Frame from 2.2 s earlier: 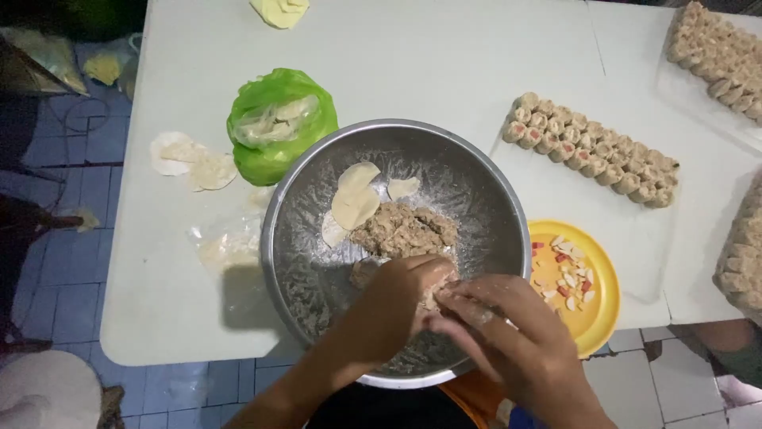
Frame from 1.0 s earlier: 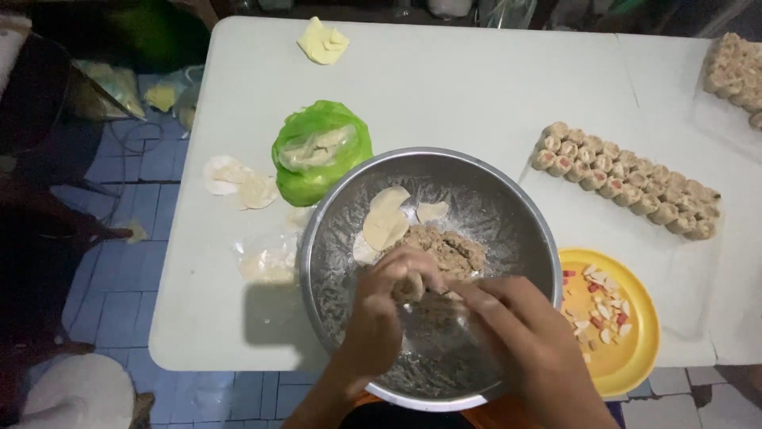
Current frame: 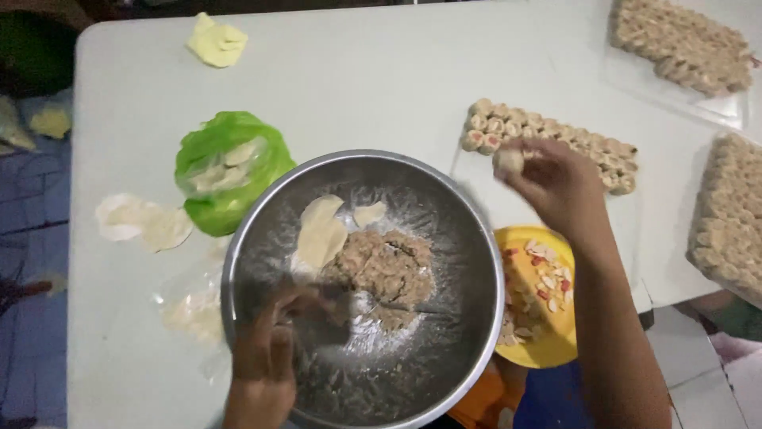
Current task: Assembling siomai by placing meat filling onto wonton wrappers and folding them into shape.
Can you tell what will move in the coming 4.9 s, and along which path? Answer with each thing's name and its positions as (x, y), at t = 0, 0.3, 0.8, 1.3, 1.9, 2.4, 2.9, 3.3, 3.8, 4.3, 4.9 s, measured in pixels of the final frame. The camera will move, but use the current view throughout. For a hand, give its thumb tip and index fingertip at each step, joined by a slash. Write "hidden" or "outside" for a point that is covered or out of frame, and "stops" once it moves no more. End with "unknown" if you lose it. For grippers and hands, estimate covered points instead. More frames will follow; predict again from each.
siomai dumpling: (508, 161) (465, 153) stops
metal spoon: (367, 306) (367, 306) (367, 306) (367, 306) (357, 313) (361, 313) (332, 322) (400, 219) (395, 279) (463, 221) (367, 292)
wonton wrapper for siomai: (319, 242) (319, 242) (319, 242) (319, 242) (328, 241) (323, 243) (294, 256) (325, 280) (372, 303) (425, 300) (272, 306)
left hand: (283, 331)/(314, 297) (313, 314)/(330, 309) (315, 317)/(327, 309) (330, 314)/(327, 297) (315, 232)/(317, 234) (324, 214)/(320, 219) (272, 232)/(300, 215) (317, 247)/(358, 251) (339, 291)/(337, 243) (329, 307)/(329, 278) (262, 305)/(284, 273)
right hand: (495, 174)/(503, 147) (461, 164)/(465, 151) (465, 159)/(468, 141) (489, 164)/(497, 138) (413, 338)/(414, 299) (407, 327)/(409, 319) (358, 338)/(388, 323) (385, 282)/(408, 284) (378, 327)/(430, 340) (435, 287)/(434, 291) (420, 316)/(442, 327)

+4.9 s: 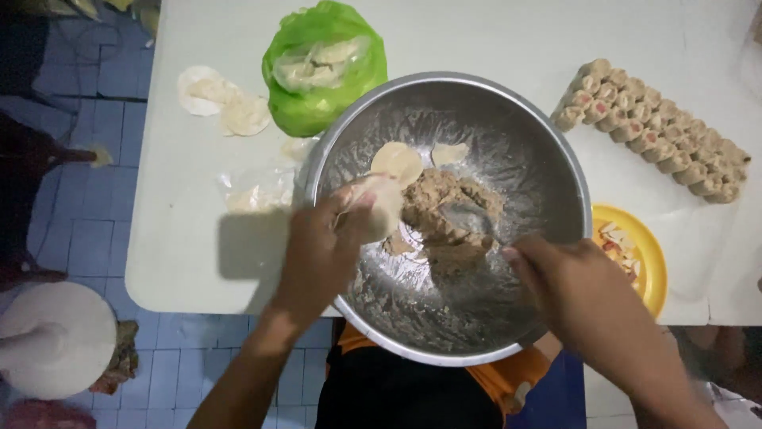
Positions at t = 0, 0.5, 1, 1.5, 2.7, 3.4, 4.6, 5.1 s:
metal spoon: (467, 220) (424, 234) (375, 267) (429, 238) (564, 163) (528, 184) (498, 272) (529, 240)
wonton wrapper for siomai: (374, 207) (359, 206) (347, 183) (430, 236) (472, 204) (419, 206) (443, 247) (463, 229)
left hand: (370, 202)/(381, 181) (350, 192)/(362, 181) (335, 177)/(338, 170) (382, 212)/(425, 202) (447, 211)/(440, 206) (469, 206)/(436, 152) (480, 280)/(448, 262) (494, 269)/(468, 193)
right hand: (507, 261)/(525, 277) (451, 277)/(446, 252) (411, 295)/(410, 293) (492, 249)/(522, 288) (510, 249)/(537, 254) (538, 233)/(541, 283) (552, 290)/(570, 327) (572, 290)/(579, 293)

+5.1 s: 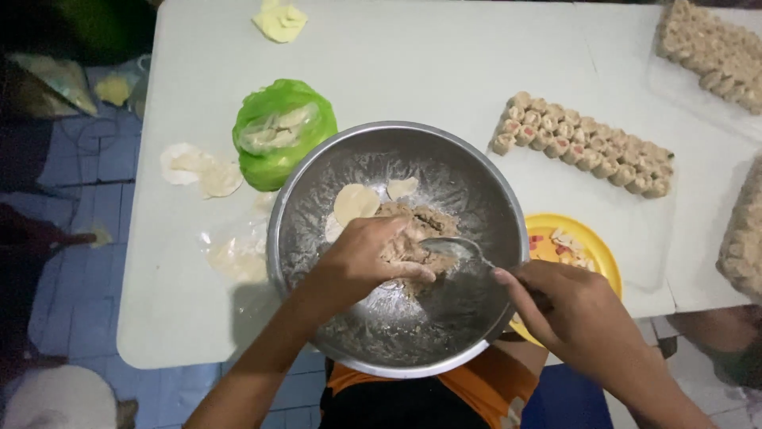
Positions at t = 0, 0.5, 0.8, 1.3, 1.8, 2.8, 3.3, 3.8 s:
metal spoon: (452, 248) (443, 237) (425, 253) (426, 241) (407, 272) (428, 270) (407, 265) (401, 267)
wonton wrapper for siomai: (402, 248) (418, 241) (411, 248) (404, 241) (387, 258) (384, 252) (385, 263) (332, 215)
left hand: (430, 278)/(410, 218) (441, 260)/(432, 227) (433, 263)/(435, 244) (420, 255)/(402, 196) (409, 263)/(399, 262) (383, 260)/(403, 245) (399, 261)/(407, 240) (356, 226)/(347, 199)
right hand: (500, 287)/(511, 290) (484, 282)/(498, 282) (470, 289)/(494, 299) (468, 280)/(495, 290) (452, 295)/(446, 310) (486, 306)/(499, 303) (444, 295)/(481, 310) (439, 306)/(439, 317)

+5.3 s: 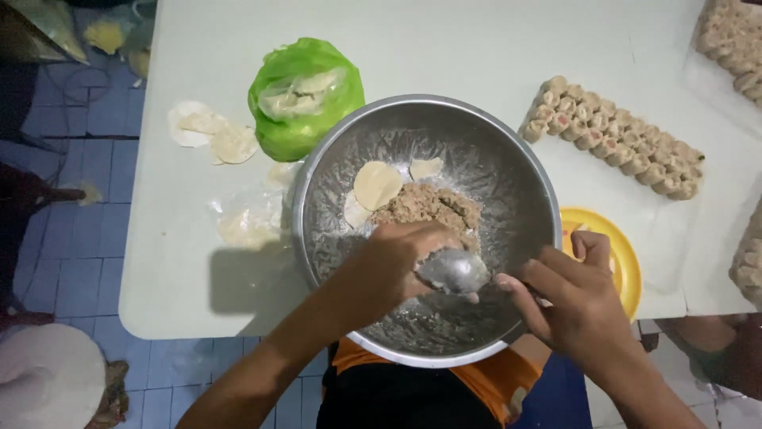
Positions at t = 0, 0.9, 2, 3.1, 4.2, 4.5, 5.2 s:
metal spoon: (454, 272) (476, 234) (428, 260) stops
wonton wrapper for siomai: (426, 265) (420, 224) (394, 227) (391, 274) (504, 265) (497, 257) (491, 257)
left hand: (446, 286)/(468, 251) (445, 248)/(434, 228) (437, 253)/(415, 231) (424, 281)/(407, 264) (528, 282)/(514, 265) (548, 272)/(498, 273) (537, 276)/(512, 273)
right hand: (503, 279)/(525, 288) (504, 292)/(513, 263) (449, 279)/(442, 266) (592, 281)/(584, 269) (520, 295)/(534, 271) (480, 310)/(497, 269) (486, 304)/(502, 262)

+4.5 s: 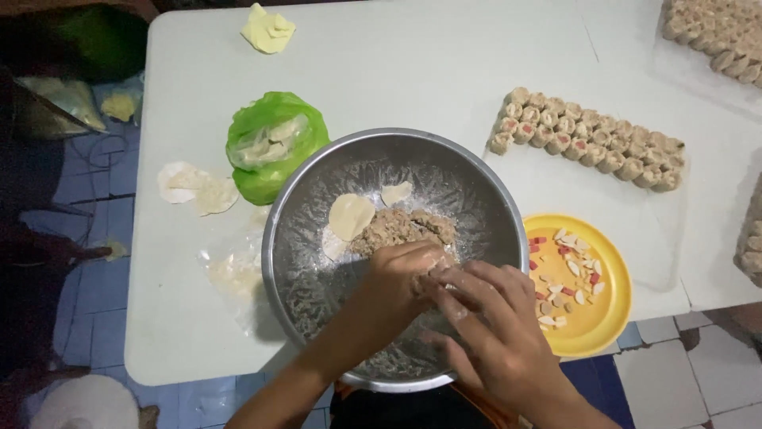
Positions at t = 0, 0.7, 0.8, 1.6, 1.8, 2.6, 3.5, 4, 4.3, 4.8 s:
metal spoon: (393, 286) (393, 286) (393, 286) (393, 286) (393, 286) (393, 286) (393, 286) (393, 286) (386, 280) (390, 251)
wonton wrapper for siomai: (429, 280) (423, 281) (420, 281) (396, 265) (400, 285) (522, 212) (522, 144) stops
round wonton wrapper: (350, 217) (350, 217) (350, 217) (350, 217) (350, 217) (350, 217) (350, 217) (350, 217) (368, 192) (369, 183)
left hand: (447, 296)/(434, 296) (459, 296)/(447, 294) (452, 294)/(451, 288) (383, 291)/(417, 219) (410, 298)/(381, 220) (371, 298)/(370, 284) (356, 316)/(355, 285) (376, 271)/(361, 243) (345, 211)/(350, 202) (360, 200)/(374, 186)
right hand: (427, 332)/(433, 291) (426, 327)/(431, 286) (432, 323)/(436, 286) (403, 299)/(420, 248) (408, 314)/(397, 272) (522, 228)/(521, 199) (526, 149)/(538, 118) (409, 283)/(410, 262) (426, 285)/(428, 273) (422, 294)/(421, 275)

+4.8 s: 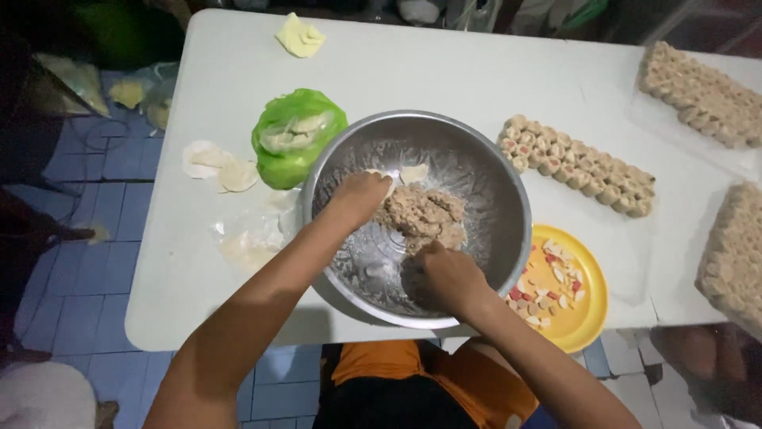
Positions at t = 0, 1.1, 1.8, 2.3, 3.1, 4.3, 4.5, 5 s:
metal spoon: (399, 241) (400, 217) (383, 211) (381, 220) (442, 235) (385, 221) (374, 245) (433, 253)
round wonton wrapper: (381, 182) (375, 178) (361, 162) (363, 147) (386, 229) (341, 177) (344, 183) (424, 242)
left hand: (371, 197)/(384, 186) (375, 172)/(377, 172) (358, 161)/(360, 163) (358, 160)/(363, 159) (375, 229)/(395, 232) (332, 180)/(330, 194) (343, 222)/(318, 186) (400, 241)/(429, 244)
right hand: (424, 284)/(423, 268) (445, 271)/(422, 236) (429, 255)/(425, 260) (427, 248)/(417, 253) (487, 248)/(498, 266) (427, 252)/(423, 249) (412, 263)/(415, 269) (475, 272)/(494, 289)

